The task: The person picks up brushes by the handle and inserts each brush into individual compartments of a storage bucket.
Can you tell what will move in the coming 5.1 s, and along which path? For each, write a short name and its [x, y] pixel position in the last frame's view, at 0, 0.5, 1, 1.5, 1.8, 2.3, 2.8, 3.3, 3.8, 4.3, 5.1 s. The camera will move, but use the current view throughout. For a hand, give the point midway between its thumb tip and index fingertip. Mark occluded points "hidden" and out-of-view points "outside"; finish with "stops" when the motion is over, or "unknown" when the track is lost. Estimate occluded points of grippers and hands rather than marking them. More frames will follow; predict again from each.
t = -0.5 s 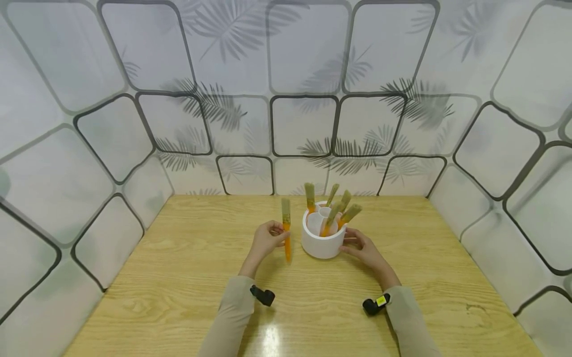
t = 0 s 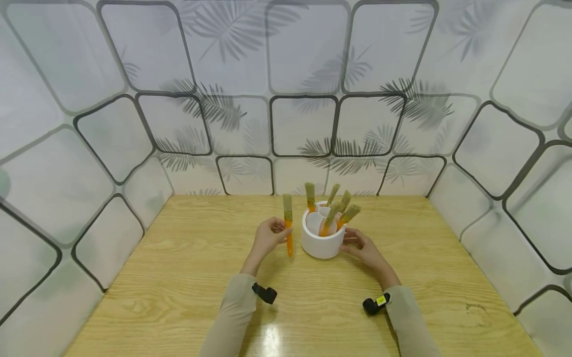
orange-handled paintbrush: [289, 224] [290, 222] [291, 218] [291, 214] [291, 210] [291, 206] [293, 203] [295, 202] [297, 200] [299, 198] [305, 199]
left hand: [289, 229] [290, 226] [291, 223] [292, 218] [292, 214] [293, 209] [295, 207] [297, 206] [298, 205] [299, 203] [306, 203]

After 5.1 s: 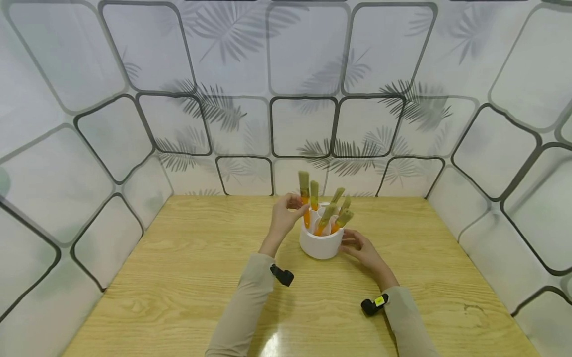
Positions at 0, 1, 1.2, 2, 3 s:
orange-handled paintbrush: [305, 199] [309, 203] [311, 206] [304, 215] [303, 213]
left hand: [306, 203] [309, 207] [309, 207] [302, 211] [298, 214]

